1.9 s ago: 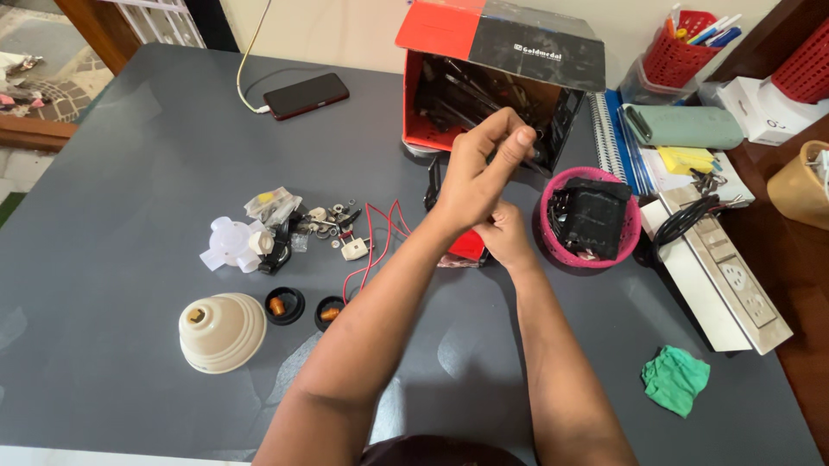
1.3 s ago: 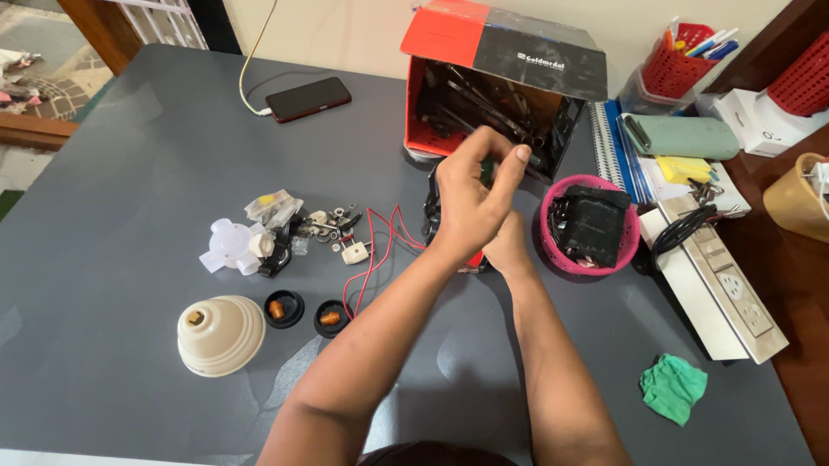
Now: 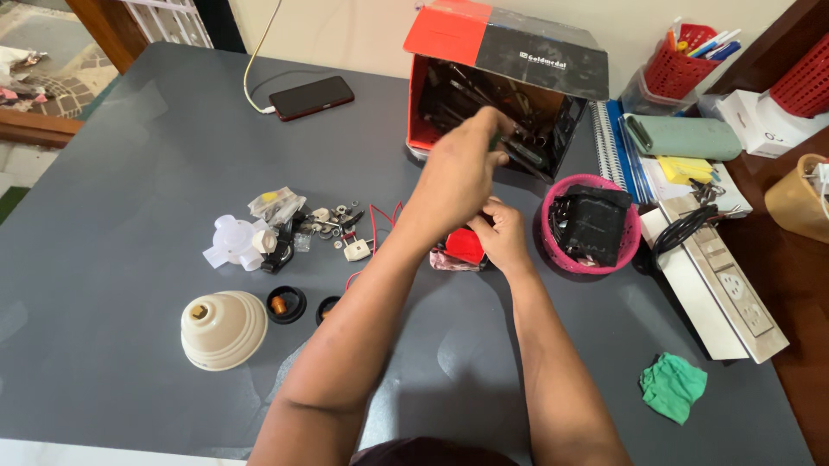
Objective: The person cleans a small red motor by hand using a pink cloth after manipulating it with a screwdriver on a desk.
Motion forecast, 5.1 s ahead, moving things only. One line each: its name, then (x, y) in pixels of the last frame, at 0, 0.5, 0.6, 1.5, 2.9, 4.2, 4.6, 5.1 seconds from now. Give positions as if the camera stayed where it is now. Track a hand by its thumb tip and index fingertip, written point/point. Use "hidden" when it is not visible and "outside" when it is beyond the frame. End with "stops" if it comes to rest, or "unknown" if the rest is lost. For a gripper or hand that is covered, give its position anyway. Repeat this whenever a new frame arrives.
green-handled screwdriver: (494, 142) (482, 138) (485, 140) hidden hidden hidden (478, 195) (500, 162)
left hand: (502, 153)/(502, 126) (509, 146)/(466, 137) (510, 148)/(473, 131) (479, 103)/(482, 160) (512, 109)/(522, 130) (511, 119)/(520, 121) (537, 140)/(538, 152) (547, 159)/(536, 177)

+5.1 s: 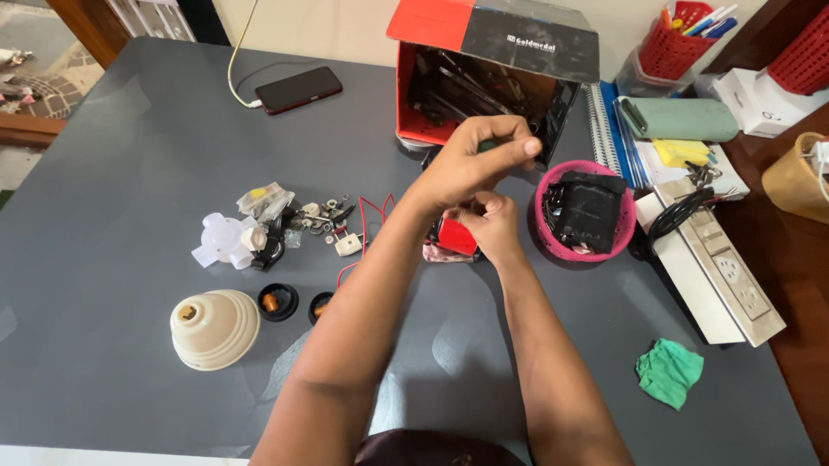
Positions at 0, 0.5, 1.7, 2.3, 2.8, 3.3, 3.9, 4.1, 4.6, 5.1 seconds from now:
red and black motor with red cord: (453, 232) (453, 232) (453, 232) (453, 232) (487, 228) (482, 227) (473, 234) (461, 235) (454, 222) (460, 224)
green-handled screwdriver: (487, 149) (464, 141) (361, 159) (492, 189) (532, 247) (526, 266) (516, 268) (519, 277) stops
left hand: (536, 144)/(525, 163) (499, 115)/(492, 114) (385, 158)/(377, 142) (514, 257)/(533, 250) (482, 227)/(487, 204) (474, 226)/(482, 193) (455, 223)/(475, 186) (422, 258)/(440, 246) (410, 285)/(407, 258) (437, 261)/(423, 247)
right hand: (452, 212)/(458, 206) (459, 204)/(453, 199) (463, 190)/(458, 185) (517, 177)/(494, 169) (524, 206)/(513, 209) (524, 218)/(520, 214) (521, 220)/(522, 219) (515, 207)/(511, 204) (445, 252)/(463, 189) (457, 255)/(464, 199)

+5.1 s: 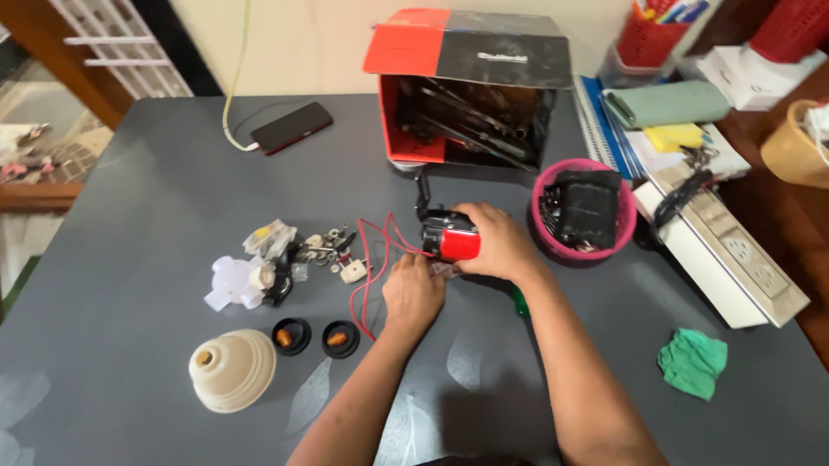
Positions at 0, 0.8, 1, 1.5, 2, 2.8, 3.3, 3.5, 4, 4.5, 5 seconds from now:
red and black motor with red cord: (455, 237) (465, 233) (465, 233) (465, 233) (465, 233) (447, 240) (449, 236) (452, 235) (475, 222) (481, 216) (456, 231)
pink cloth: (443, 269) (443, 269) (443, 269) (443, 269) (443, 269) (443, 269) (443, 269) (443, 269) (443, 269) (454, 254) (401, 234)
green cloth: (693, 361) (684, 367) (685, 358) (627, 336) (637, 352) (653, 349) stops
left hand: (440, 275)/(425, 263) (510, 308)/(487, 315) (503, 300)/(483, 306) (453, 268)/(445, 267) (483, 290)/(474, 295) (298, 228)/(295, 234) (288, 231)/(252, 217) (287, 229)/(267, 229) (450, 295)/(454, 283) (465, 271)/(453, 241) (399, 225)/(401, 219)
right hand: (458, 267)/(456, 212) (685, 325)/(678, 302) (666, 319)/(693, 315) (622, 276)/(643, 297) (597, 325)/(622, 302) (447, 281)/(448, 206) (448, 271)/(460, 209) (450, 265)/(461, 207) (469, 244)/(474, 193) (470, 237)/(481, 191) (452, 252)/(453, 200)

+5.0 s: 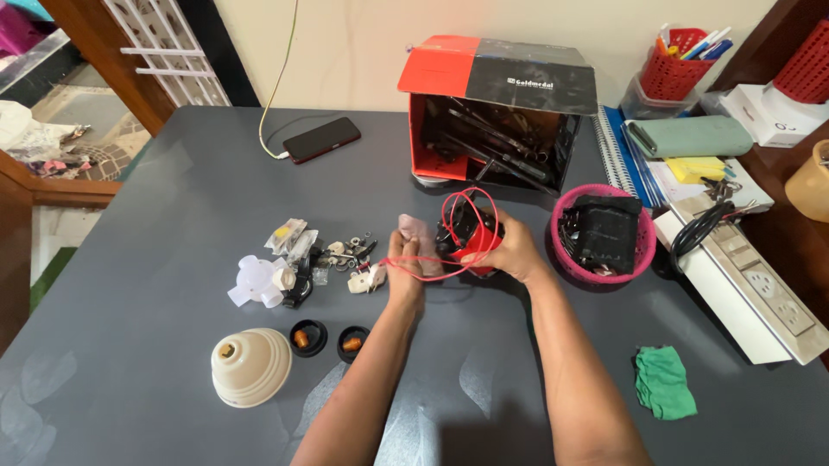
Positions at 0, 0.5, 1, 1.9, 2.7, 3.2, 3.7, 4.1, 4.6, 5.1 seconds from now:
red and black motor with red cord: (471, 242) (454, 260) (464, 267) (483, 251) (494, 240) (489, 244) (484, 236) stops
pink cloth: (417, 242) hidden hidden (446, 245) (477, 224) (492, 244) (522, 248) (502, 257) (488, 256) (496, 245)
left hand: (416, 233)/(418, 227) (411, 240)/(450, 237) (426, 233)/(441, 242) (442, 220)/(459, 204) (476, 228)/(486, 204) (497, 264)/(507, 231) (520, 246)/(521, 224) (507, 277)/(510, 231) (478, 253)/(455, 225) (485, 279)/(489, 268)
right hand: (465, 262)/(470, 213) (480, 264)/(472, 224) (502, 240)/(471, 242) (519, 233)/(465, 231) (520, 230)/(475, 224) (514, 236)/(482, 222) (511, 231)/(487, 215) (517, 237)/(490, 220) (515, 232)/(476, 220) (517, 225)/(489, 227)

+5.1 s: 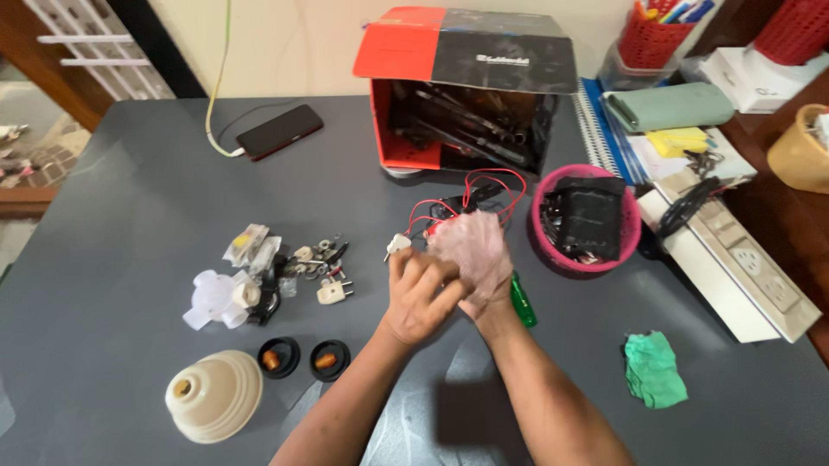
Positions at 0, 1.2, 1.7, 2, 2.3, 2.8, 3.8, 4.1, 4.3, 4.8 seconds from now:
pink cloth: (471, 252) (453, 237) (450, 244) (456, 240) (440, 229) (445, 241) (450, 240) (456, 239) (452, 241) (444, 256)
left hand: (462, 293)/(464, 283) (443, 285)/(459, 252) (446, 252)/(427, 252) (427, 246)/(416, 243) (499, 300)/(505, 250) (438, 242)/(420, 213) (483, 277)/(458, 237) (464, 269)/(464, 247) (430, 249)/(431, 233) (437, 249)/(423, 234)
right hand: (493, 225)/(464, 230) (492, 244)/(451, 217) (479, 246)/(444, 224) (489, 243)/(459, 224) (490, 243)/(469, 226) (481, 241)/(456, 222) (499, 235)/(460, 227) (492, 238)/(471, 231) (499, 237)/(467, 226) (481, 244)/(445, 233)

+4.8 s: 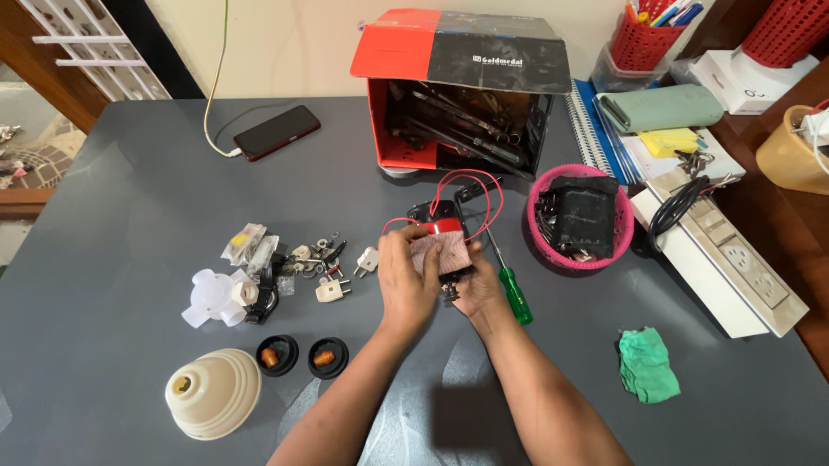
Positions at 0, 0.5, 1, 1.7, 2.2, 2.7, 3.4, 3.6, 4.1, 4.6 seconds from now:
red and black motor with red cord: (443, 242) (449, 233) (445, 239) (443, 254) (429, 271) (459, 278) (443, 277) (445, 271) (458, 285) (452, 279)
pink cloth: (440, 254) (442, 258) (405, 227) (395, 228) (412, 222) (439, 236) (409, 225) (404, 222) (442, 227) (423, 247)
left hand: (434, 247)/(420, 233) (444, 254)/(425, 243) (406, 233)/(396, 225) (395, 233)/(405, 214) (397, 231)/(416, 223) (422, 257)/(441, 242) (397, 232)/(412, 224) (387, 229)/(407, 224) (429, 244)/(438, 233) (405, 279)/(423, 256)
right hand: (477, 243)/(441, 232) (494, 237)/(443, 226) (479, 235)/(444, 224) (480, 244)/(434, 233) (454, 267)/(424, 231) (491, 277)/(443, 221) (467, 274)/(428, 234) (478, 271)/(437, 229) (509, 284)/(442, 232) (490, 280)/(434, 247)

